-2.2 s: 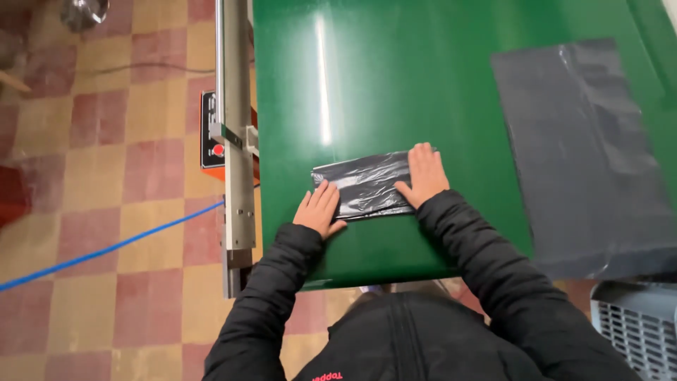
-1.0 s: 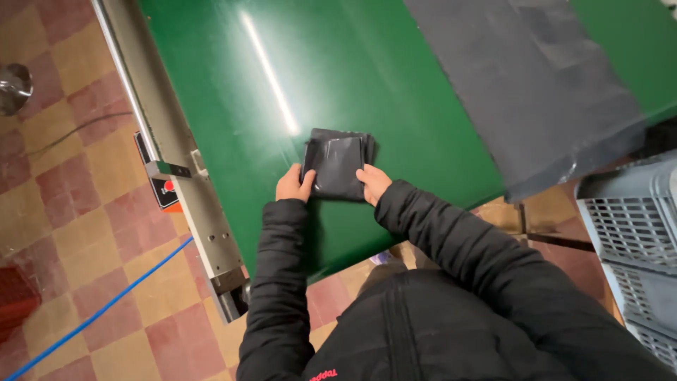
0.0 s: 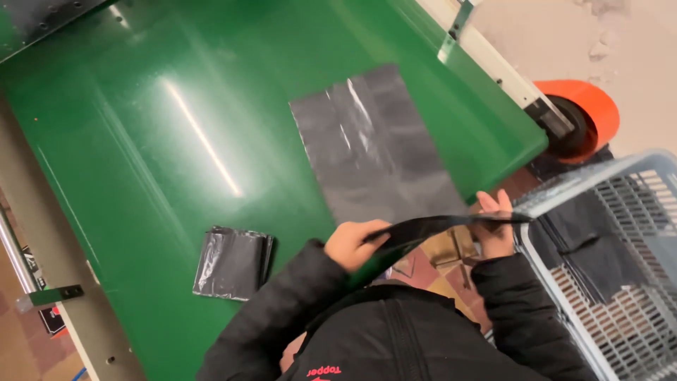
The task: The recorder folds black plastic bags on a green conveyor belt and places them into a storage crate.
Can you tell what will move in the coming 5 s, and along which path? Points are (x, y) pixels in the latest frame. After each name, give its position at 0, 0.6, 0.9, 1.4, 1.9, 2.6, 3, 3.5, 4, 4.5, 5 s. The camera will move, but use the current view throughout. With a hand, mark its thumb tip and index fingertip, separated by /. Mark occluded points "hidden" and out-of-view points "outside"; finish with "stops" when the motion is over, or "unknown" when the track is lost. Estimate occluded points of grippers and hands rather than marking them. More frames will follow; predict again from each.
black plastic bag: (233, 265) (233, 265) (233, 265) (233, 265) (233, 265) (265, 269) (262, 289) (261, 302) (255, 260) (239, 269) (239, 269)
black plastic bag: (379, 164) (373, 159) (364, 152) (368, 179) (389, 184) (411, 147) (383, 134) (333, 117) (328, 198) (353, 191) (360, 179)
left hand: (385, 238)/(391, 228) (313, 129)/(304, 131) (358, 151)/(344, 139) (305, 184)/(307, 173) (360, 230)/(356, 224) (237, 265)/(228, 260) (236, 294)/(226, 277) (236, 307)/(227, 289) (237, 258)/(229, 244) (337, 203)/(337, 201) (331, 177)/(316, 176)
right hand: (473, 220)/(500, 193) (386, 97)/(391, 69) (377, 104)/(378, 92) (408, 190)/(401, 183) (373, 229)/(362, 217) (422, 161)/(414, 144) (389, 140)/(374, 124) (330, 119)/(312, 102) (328, 231)/(311, 238) (370, 235)/(345, 229) (372, 184)/(364, 182)

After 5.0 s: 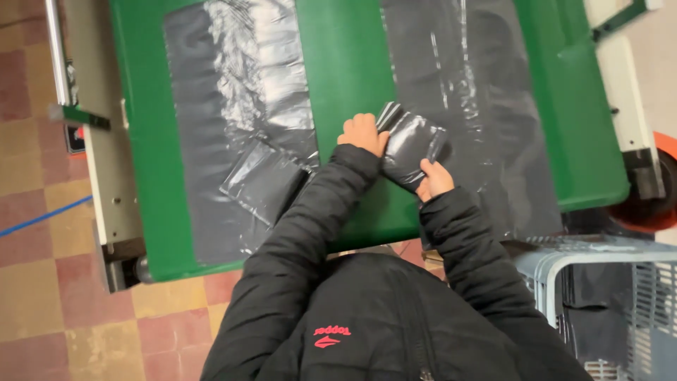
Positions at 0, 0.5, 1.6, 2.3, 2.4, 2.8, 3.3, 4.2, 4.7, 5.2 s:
black plastic bag: (263, 180) (285, 171) hidden hidden hidden hidden hidden hidden hidden hidden
black plastic bag: (410, 148) (311, 161) (494, 242) hidden hidden hidden hidden hidden hidden hidden
black plastic bag: (243, 111) (243, 111) (243, 111) (248, 127) (254, 137) (251, 128) (258, 172) (285, 148) (278, 140) (276, 144)
left hand: (390, 132)/(375, 124) (269, 157)/(256, 147) (399, 245)/(407, 225) (286, 263)/(277, 231) (273, 267)/(258, 232) (242, 248)/(236, 244) (187, 241)/(184, 234) (169, 128)/(152, 120) (119, 137)/(80, 126) (112, 136)/(76, 125)
right hand: (424, 158)/(415, 153) (327, 167)/(333, 139) (505, 273)/(530, 259) (643, 278)/(667, 270) (503, 250)/(518, 236) (293, 259)/(281, 226) (310, 218)/(304, 208) (276, 89)/(281, 75) (273, 85)/(278, 72) (273, 84)/(278, 73)

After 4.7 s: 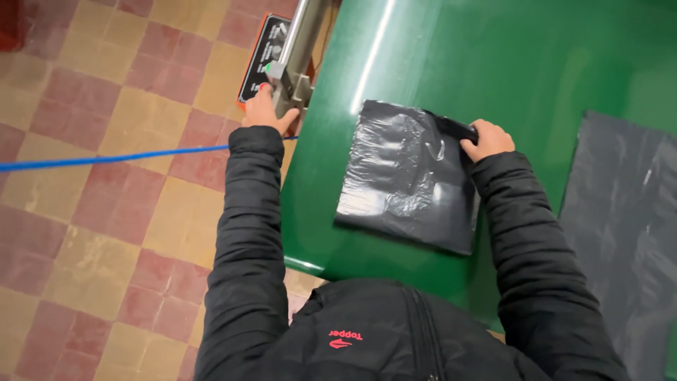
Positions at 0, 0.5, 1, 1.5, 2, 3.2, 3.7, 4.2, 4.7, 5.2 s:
black plastic bag: (409, 177) (409, 179) (414, 188) (400, 213) (394, 213) (405, 229) stops
black plastic bag: (624, 233) (624, 233) (624, 233) (624, 233) (624, 233) (624, 233) (603, 269) (556, 231) (558, 238) (553, 233)
left hand: (296, 114)/(268, 87) (295, 111)/(270, 86) (396, 173)/(409, 168) (351, 175)/(340, 155) (372, 248)/(367, 201) (449, 277)/(459, 241) (578, 343)/(607, 350) (568, 191)/(562, 185) (556, 182)/(540, 177) (603, 297)/(625, 267)
right hand: (463, 140)/(472, 130) (461, 138)/(469, 130) (467, 158)/(471, 158) (440, 256)/(444, 247) (419, 228)/(447, 200) (531, 354)/(508, 345) outside (644, 274)/(656, 267) (603, 309)/(627, 303) (636, 219)/(671, 202)

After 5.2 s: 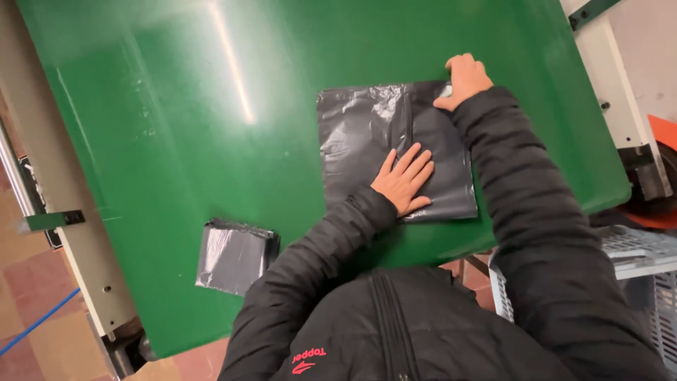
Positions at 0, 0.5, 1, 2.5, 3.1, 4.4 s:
black plastic bag: (236, 257) (236, 257) (236, 257) (236, 257) (232, 273) hidden
black plastic bag: (396, 151) (394, 183) (400, 196) (375, 212) (260, 241) (282, 227)
left hand: (429, 204)/(430, 164) (300, 147)/(352, 140) (351, 234)/(339, 205) (341, 242)/(325, 236) (223, 252)/(199, 246) (81, 218)/(38, 211)
right hand: (436, 97)/(451, 61) (453, 190)/(452, 189) (459, 226)/(451, 221) (381, 224)/(387, 202) (258, 262)/(263, 239) (279, 235)/(285, 217)

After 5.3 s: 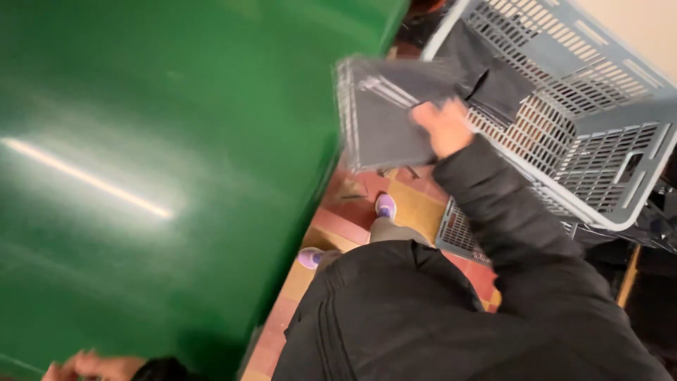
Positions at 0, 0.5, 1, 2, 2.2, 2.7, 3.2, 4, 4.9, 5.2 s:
black plastic bag: (397, 114) (463, 109) (429, 106) (444, 91) (487, 61) hidden hidden hidden hidden hidden
black plastic bag: hidden hidden hidden hidden hidden hidden outside (138, 324) (149, 284) (133, 281)
left hand: (102, 364)/(72, 365) (434, 94)/(440, 77) (435, 98)/(434, 88) (455, 85)/(446, 85) (527, 96)/(512, 84) (312, 263)/(313, 268) (274, 353)/(243, 369) (263, 348)/(216, 356) (67, 333)/(70, 325) (76, 319)/(67, 329)
right hand: (423, 119)/(419, 113) (482, 115)/(480, 113) (423, 124)/(427, 111) (499, 82)/(511, 52) (531, 52)/(540, 34) (355, 240)/(346, 238) (280, 280)/(255, 272) (290, 290)/(243, 286) (97, 228)/(100, 220) (94, 212)/(92, 205)

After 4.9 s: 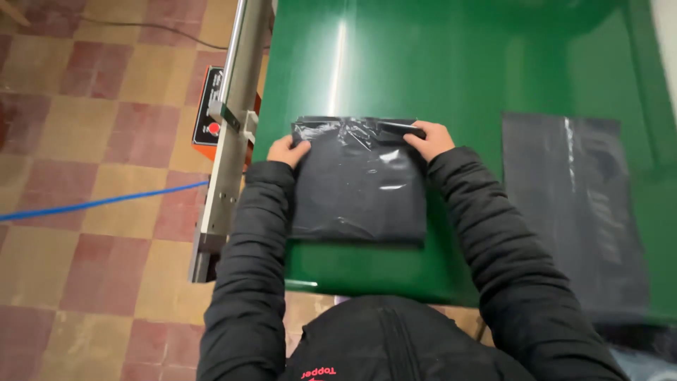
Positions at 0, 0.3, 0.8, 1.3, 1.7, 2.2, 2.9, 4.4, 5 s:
black plastic bag: (359, 180) (358, 172) (360, 159) (355, 197) (359, 202) (389, 207) (371, 203) stops
black plastic bag: (573, 212) (573, 212) (573, 212) (573, 212) (573, 212) (573, 212) (573, 212) (531, 211) (526, 212)
left hand: (306, 138)/(307, 136) (306, 136)/(294, 132) (371, 162)/(366, 142) (274, 170)/(303, 171) (312, 227)/(314, 216) (355, 177)/(362, 193) (455, 258)/(472, 221) (502, 160)/(491, 155) (524, 192)/(522, 186)
right hand: (406, 135)/(409, 134) (400, 123)/(404, 120) (392, 123)/(394, 114) (387, 220)/(388, 220) (381, 228)/(377, 216) (402, 228)/(397, 223) (545, 308)/(519, 294) (599, 173)/(625, 156) (588, 178)/(591, 174)

